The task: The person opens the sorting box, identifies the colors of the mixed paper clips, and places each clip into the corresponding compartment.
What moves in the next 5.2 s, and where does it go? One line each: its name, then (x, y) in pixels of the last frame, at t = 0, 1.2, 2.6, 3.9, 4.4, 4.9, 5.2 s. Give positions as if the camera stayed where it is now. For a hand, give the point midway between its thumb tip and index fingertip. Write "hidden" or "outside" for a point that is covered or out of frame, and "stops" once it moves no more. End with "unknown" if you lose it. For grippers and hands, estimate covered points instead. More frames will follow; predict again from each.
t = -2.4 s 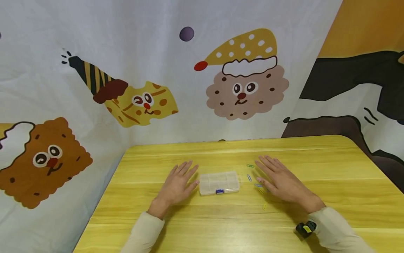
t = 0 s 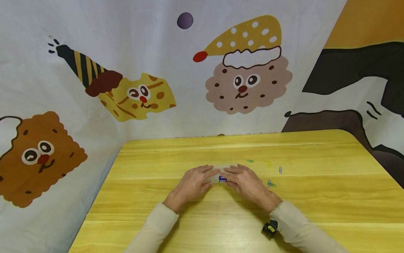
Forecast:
left hand: (217, 178) (218, 177) (218, 180) (218, 183) (217, 177) (215, 166) (214, 161)
right hand: (224, 179) (224, 179) (227, 189) (244, 175) stops

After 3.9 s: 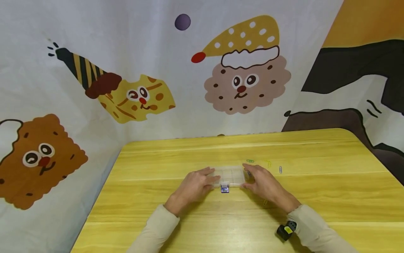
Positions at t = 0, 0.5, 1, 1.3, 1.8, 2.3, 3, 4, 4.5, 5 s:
left hand: (218, 183) (216, 177) (215, 167) (214, 161) (214, 156) (213, 167) (213, 175) unknown
right hand: (244, 175) (244, 175) (245, 175) (245, 176) (244, 176) (245, 176) (247, 173) (281, 167) (281, 169) (282, 170)

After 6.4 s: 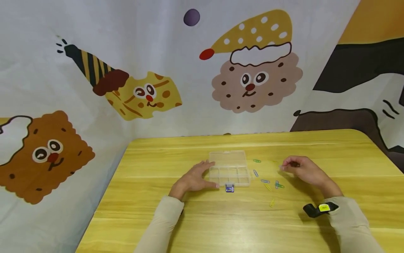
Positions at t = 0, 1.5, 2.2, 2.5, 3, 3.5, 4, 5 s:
blue paper clip: (282, 169) (245, 165) (242, 170) stops
right hand: (283, 167) (246, 166) (251, 165) (265, 163) (280, 171) (270, 178) (267, 181) (269, 182)

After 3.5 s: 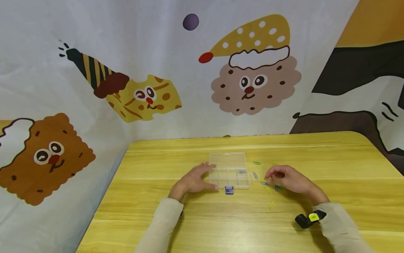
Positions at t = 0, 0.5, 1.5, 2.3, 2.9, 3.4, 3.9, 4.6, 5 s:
blue paper clip: (265, 183) (264, 183) (264, 183) (265, 183) (265, 178) (261, 173) (255, 169) (248, 167) (245, 167)
right hand: (270, 180) (267, 183) (268, 184) (268, 183) (268, 179) (265, 174) (259, 171) (251, 169) (249, 169)

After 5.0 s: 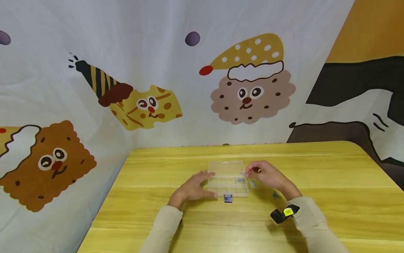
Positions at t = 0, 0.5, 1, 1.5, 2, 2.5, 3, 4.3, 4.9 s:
blue paper clip: (244, 174) (242, 174) (242, 183) stops
right hand: (248, 175) (246, 176) (252, 176) (258, 182) (257, 183) (256, 184) (258, 185) stops

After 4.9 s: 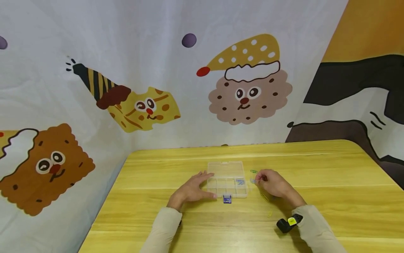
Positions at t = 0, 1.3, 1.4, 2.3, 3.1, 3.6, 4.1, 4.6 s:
blue paper clip: (254, 181) (247, 173) (245, 172) (240, 182) stops
right hand: (258, 183) (250, 175) (249, 174) (245, 175) (254, 180) (266, 188) (273, 195) (273, 197)

